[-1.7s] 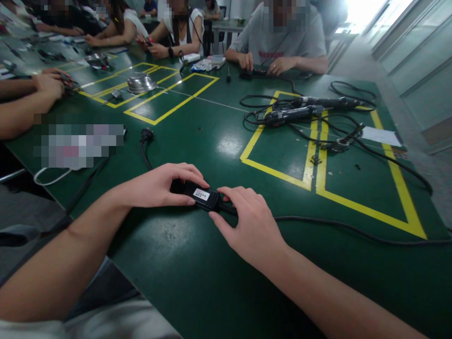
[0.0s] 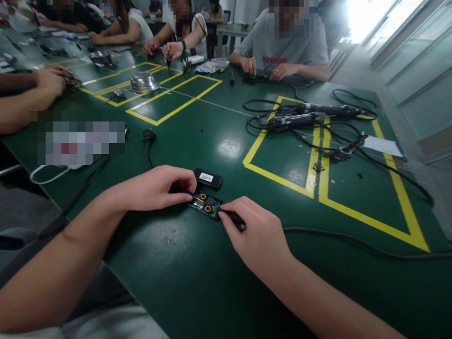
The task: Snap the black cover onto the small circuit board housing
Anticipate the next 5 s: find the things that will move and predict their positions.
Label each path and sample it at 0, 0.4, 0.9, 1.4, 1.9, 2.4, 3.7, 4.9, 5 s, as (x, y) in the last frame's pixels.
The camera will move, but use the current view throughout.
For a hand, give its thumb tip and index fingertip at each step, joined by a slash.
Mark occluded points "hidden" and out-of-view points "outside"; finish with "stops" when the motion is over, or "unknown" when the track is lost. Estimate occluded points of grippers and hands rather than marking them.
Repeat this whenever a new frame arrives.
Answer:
black cover with white label: (208, 179) (208, 179) (208, 179) (208, 179) (209, 182) (209, 203) (208, 178) stops
left hand: (195, 199)/(191, 198) (195, 197)/(191, 195) (195, 196)/(191, 199) (198, 191)/(198, 193) (201, 187)/(207, 175) (200, 207)/(212, 197) (193, 198)/(193, 197) (200, 183)/(202, 178) (200, 181)/(204, 171)
right hand: (223, 213)/(219, 213) (225, 211)/(221, 213) (225, 211)/(220, 213) (228, 211)/(223, 217) (226, 215)/(225, 197) (217, 215)/(218, 203) (222, 211)/(221, 212) stops

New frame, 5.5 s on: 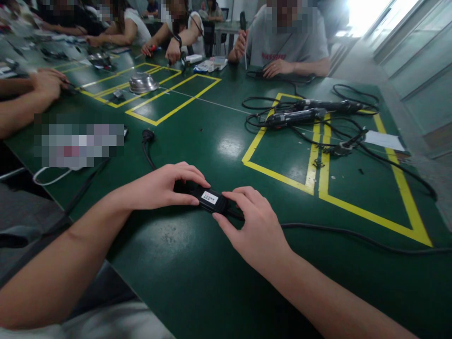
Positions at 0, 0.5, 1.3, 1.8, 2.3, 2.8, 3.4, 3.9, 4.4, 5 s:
black cover with white label: (211, 200) (208, 198) (212, 184) (216, 183) (213, 182) (214, 182) (210, 201) (214, 183) (211, 180) (211, 180)
left hand: (201, 203)/(210, 191) (200, 203)/(206, 191) (203, 186)/(205, 178) (207, 186)/(209, 181) (206, 183)/(214, 181) (205, 186)/(212, 179) (200, 205)/(210, 197) (203, 186)/(206, 182) (194, 198)/(194, 198) (195, 195)/(196, 196)

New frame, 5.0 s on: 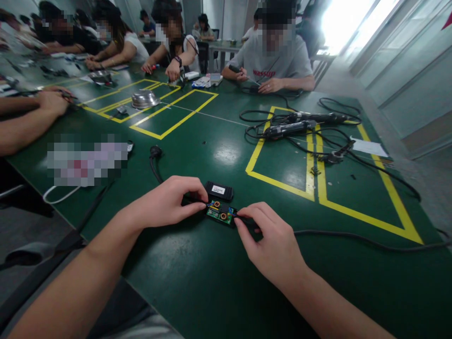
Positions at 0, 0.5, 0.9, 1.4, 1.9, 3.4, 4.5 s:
black cover with white label: (220, 190) (220, 190) (220, 189) (221, 212) (224, 209) (220, 191) (222, 188)
left hand: (205, 206)/(205, 207) (207, 205)/(209, 206) (211, 195)/(217, 182) (211, 217)/(220, 205) (213, 211)/(221, 201) (205, 205)/(203, 207) (209, 190)/(215, 177)
right hand: (240, 218)/(235, 219) (242, 218)/(238, 225) (239, 220)/(238, 203) (232, 223)/(230, 209) (232, 222)/(233, 206) (240, 217)/(237, 224) (233, 223)/(237, 200)

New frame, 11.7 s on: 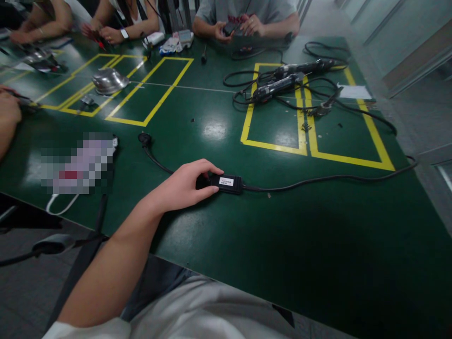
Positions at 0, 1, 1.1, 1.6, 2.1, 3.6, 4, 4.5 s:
black cover with white label: (229, 183) (228, 183) (228, 184) (228, 185) (227, 184) (228, 175) (221, 162) (221, 162)
left hand: (217, 189)/(224, 176) (217, 190)/(224, 177) (217, 190)/(224, 178) (218, 193)/(222, 179) (220, 193)/(226, 179) (221, 183)/(225, 170) (212, 177)/(212, 170) (210, 185)/(211, 183)

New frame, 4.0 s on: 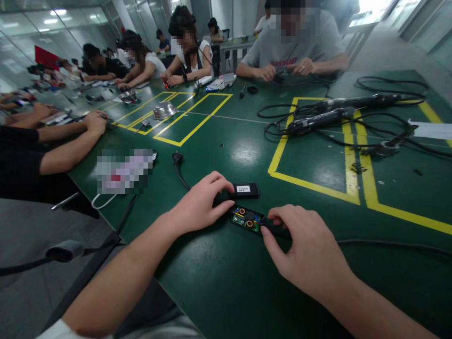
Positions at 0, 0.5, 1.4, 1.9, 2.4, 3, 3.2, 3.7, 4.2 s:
black cover with white label: (245, 190) (245, 190) (245, 190) (244, 189) (245, 197) (248, 215) (248, 215) (246, 196) (246, 197)
left hand: (232, 204)/(234, 197) (229, 212)/(230, 210) (229, 208)/(228, 211) (234, 192)/(241, 185) (233, 202)/(239, 189) (237, 220)/(246, 208) (238, 221)/(246, 208) (235, 200)/(235, 193) (228, 212)/(229, 212)
right hand: (267, 224)/(267, 224) (267, 223)/(264, 225) (270, 222)/(267, 230) (267, 227)/(261, 214) (262, 227)/(262, 198) (257, 225)/(257, 212) (257, 224)/(257, 214) (268, 224)/(267, 221) (265, 223)/(264, 229)

